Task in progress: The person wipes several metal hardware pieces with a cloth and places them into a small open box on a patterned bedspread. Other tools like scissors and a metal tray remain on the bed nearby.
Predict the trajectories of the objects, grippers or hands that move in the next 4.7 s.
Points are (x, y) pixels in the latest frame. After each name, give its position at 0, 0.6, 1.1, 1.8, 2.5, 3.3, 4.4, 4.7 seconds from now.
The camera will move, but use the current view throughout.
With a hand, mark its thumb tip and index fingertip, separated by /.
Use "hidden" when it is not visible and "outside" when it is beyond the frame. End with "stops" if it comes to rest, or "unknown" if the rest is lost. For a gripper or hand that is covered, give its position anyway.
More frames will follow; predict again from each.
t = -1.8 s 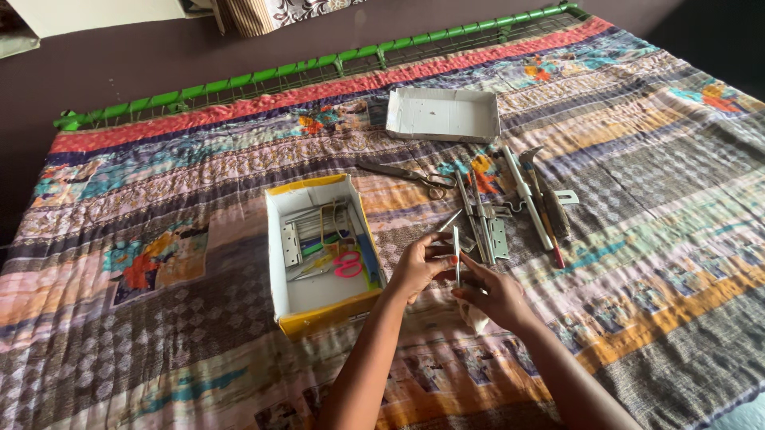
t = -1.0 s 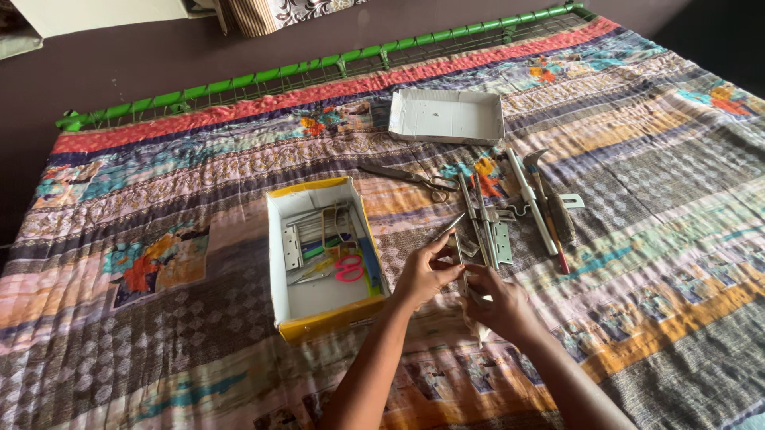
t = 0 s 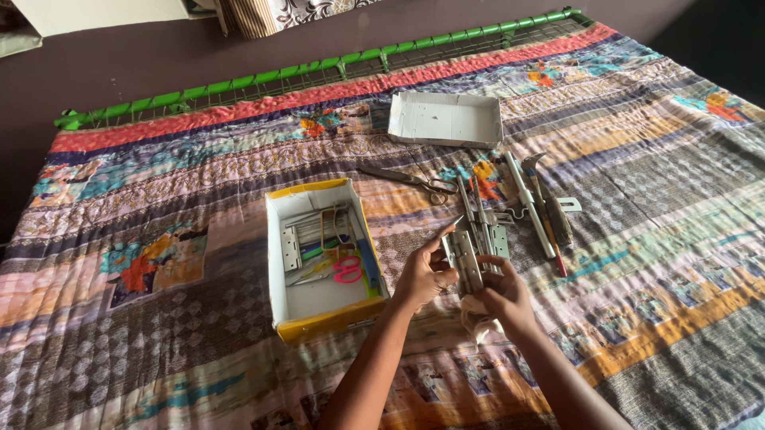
steel butt hinge: (463, 260) (442, 258) (439, 259) (461, 276) (467, 289) (440, 251) (462, 258) (470, 264)
cream wiping cloth: (476, 315) (467, 311) (462, 309) (472, 284) (473, 265) (485, 279) (460, 321) (460, 321)
left hand: (459, 276)/(450, 225) (436, 244)/(435, 254) (430, 242)/(431, 259) (455, 251)/(458, 275) (451, 257)/(451, 281) (411, 240)/(424, 245) (444, 248)/(437, 247) (456, 253)/(448, 250)
right hand: (481, 294)/(481, 261) (469, 294)/(487, 267) (480, 319)/(470, 312) (469, 283)/(465, 252) (471, 278)/(467, 263) (473, 284)/(452, 270) (456, 297)/(483, 252) (474, 283)/(480, 271)

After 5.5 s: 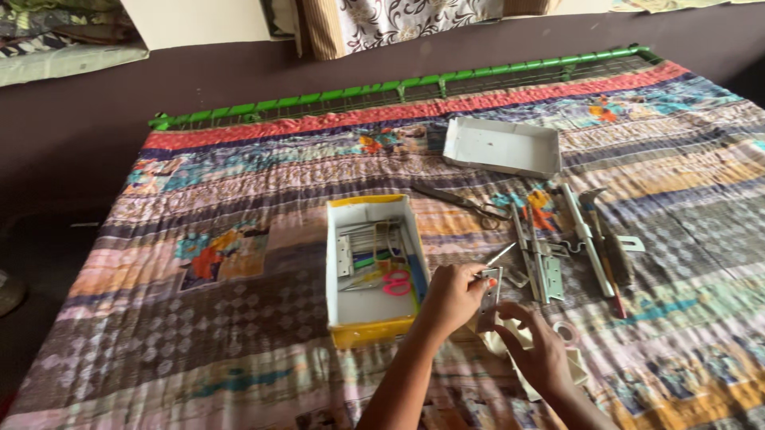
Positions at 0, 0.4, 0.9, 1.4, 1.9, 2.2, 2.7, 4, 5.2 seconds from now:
steel butt hinge: (490, 297) (442, 298) (403, 285) (360, 249) stops
steel butt hinge: (552, 277) (552, 277) (552, 277) (552, 277) (552, 277) (552, 277) (552, 277) (552, 277) (540, 265)
cream wiping cloth: (516, 349) (516, 349) (516, 349) (516, 349) (516, 349) (516, 349) (516, 349) (512, 330) (536, 344)
left hand: (495, 279)/(489, 271) (454, 275)/(450, 270) (406, 257)/(403, 253) (323, 239)/(327, 231) (312, 241)/(318, 235) (313, 242)/(319, 236) (319, 242)/(324, 235) (400, 238)/(403, 228) (507, 288)/(508, 287)
right hand: (498, 330)/(506, 303) (448, 352)/(469, 272) (401, 325)/(416, 242) (371, 282)/(364, 218) (368, 272)/(360, 222) (373, 273)/(363, 229) (371, 276)/(363, 233) (461, 292)/(470, 279) (537, 266)/(544, 265)

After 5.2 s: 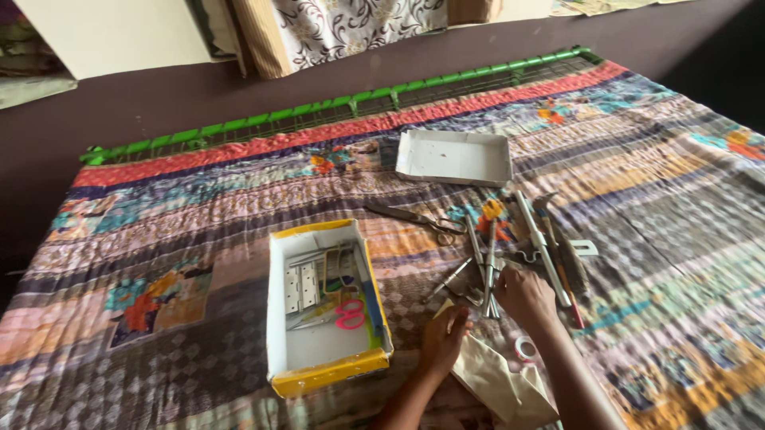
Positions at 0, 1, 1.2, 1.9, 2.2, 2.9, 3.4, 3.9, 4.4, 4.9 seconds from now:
steel butt hinge: (498, 282) (450, 311) (453, 310) (451, 310) (447, 303) (438, 307) (443, 307) (444, 312) (438, 309) (435, 323)
cream wiping cloth: (496, 373) (499, 383) (499, 383) (499, 383) (499, 383) (499, 383) (492, 363) (462, 308) (475, 330) (461, 317)
left hand: (464, 312)/(467, 309) (439, 303)/(424, 285) (454, 311)/(431, 282) (455, 312)/(427, 279) (448, 309)/(428, 277) (436, 300)/(438, 294) (428, 300)/(428, 283) (437, 303)/(446, 299) (449, 302)/(417, 294) (493, 376)/(504, 361)
right hand: (495, 284)/(502, 282) (453, 341)/(437, 293) (459, 340)/(441, 296) (463, 337)/(441, 291) (460, 321)/(447, 281) (470, 314)/(485, 283) (484, 345)/(483, 340) (453, 339)/(443, 305) (451, 356)/(444, 341) (470, 303)/(468, 289)

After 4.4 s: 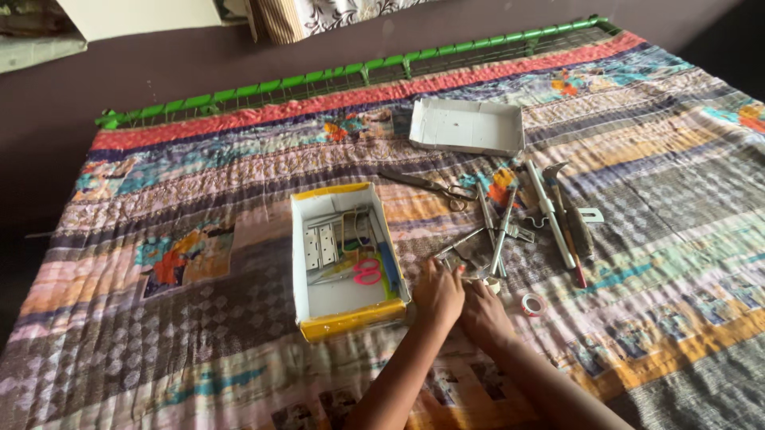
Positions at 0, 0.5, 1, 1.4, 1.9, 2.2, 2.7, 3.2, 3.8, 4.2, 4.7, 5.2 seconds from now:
steel butt hinge: (452, 265) (451, 274) (451, 274) (451, 274) (456, 279) (458, 282) (462, 286) (459, 283) (454, 277) (451, 273) (448, 290) (453, 271)
cream wiping cloth: (485, 285) (474, 272) (452, 279) (459, 296) (451, 290) (445, 288) (490, 312) (470, 316) (449, 265) (496, 303) (451, 257) (489, 300)
left hand: (462, 258)/(431, 252) (507, 315)/(517, 303) (509, 314)/(514, 306) (517, 310)/(518, 308) (511, 299)/(509, 301) (513, 285)/(508, 292) (453, 276)/(443, 268) (456, 268)/(445, 264) (433, 263)/(435, 258) (426, 258)/(441, 255) (435, 260)/(438, 255) (435, 264)/(436, 256)
right hand: (462, 310)/(455, 296) (482, 260)/(481, 247) (455, 319)/(440, 262) (456, 305)/(450, 288) (454, 323)/(437, 274) (458, 312)/(447, 282) (479, 333)/(460, 312) (479, 330)/(467, 304) (445, 289)/(444, 264) (464, 313)/(456, 290) (458, 275)/(451, 258) (458, 317)/(452, 298)

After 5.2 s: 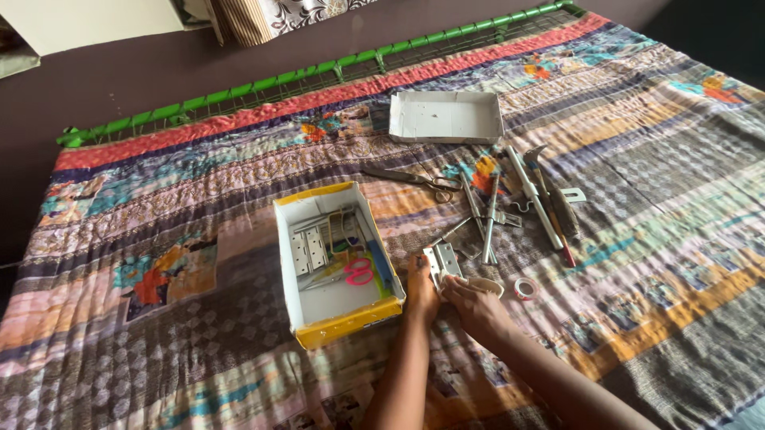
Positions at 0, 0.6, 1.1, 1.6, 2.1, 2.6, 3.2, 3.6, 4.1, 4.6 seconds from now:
steel butt hinge: (442, 263) (453, 258) (466, 266) (455, 273) (467, 269) (465, 275) (470, 265) (469, 267) (469, 258) (471, 257)
cream wiping cloth: (480, 288) (472, 286) (490, 268) (480, 261) (501, 303) (485, 263) (511, 308) (554, 310) stops
left hand: (424, 257)/(424, 249) (451, 258)/(447, 245) (454, 260)/(462, 258) (450, 272)/(457, 255) (449, 258)/(459, 263) (454, 258)/(468, 258) (459, 262)/(464, 261) (456, 262)/(459, 258) (457, 259)/(462, 255) (463, 265)/(458, 242)
right hand: (451, 308)/(444, 290) (466, 288)/(470, 264) (499, 257)/(493, 244) (458, 280)/(459, 249) (476, 313)/(469, 284) (468, 287)/(461, 252) (482, 310)/(479, 289) (508, 284)/(513, 262) (469, 287)/(488, 248) (472, 286)/(494, 246)

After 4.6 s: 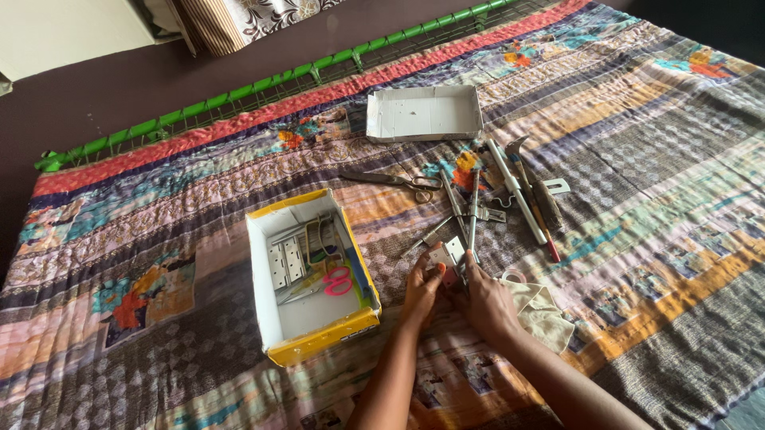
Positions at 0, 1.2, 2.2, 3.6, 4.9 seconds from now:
steel butt hinge: (449, 262) (459, 263) (429, 283) (292, 313) (296, 322)
left hand: (444, 269)/(439, 246) (454, 267)/(453, 266) (428, 275)/(419, 279) (244, 278)/(247, 266) (247, 275)/(247, 267)
right hand: (451, 293)/(472, 249) (457, 288)/(461, 281) (431, 305)/(430, 275) (300, 332)/(305, 316) (309, 338)/(306, 317)

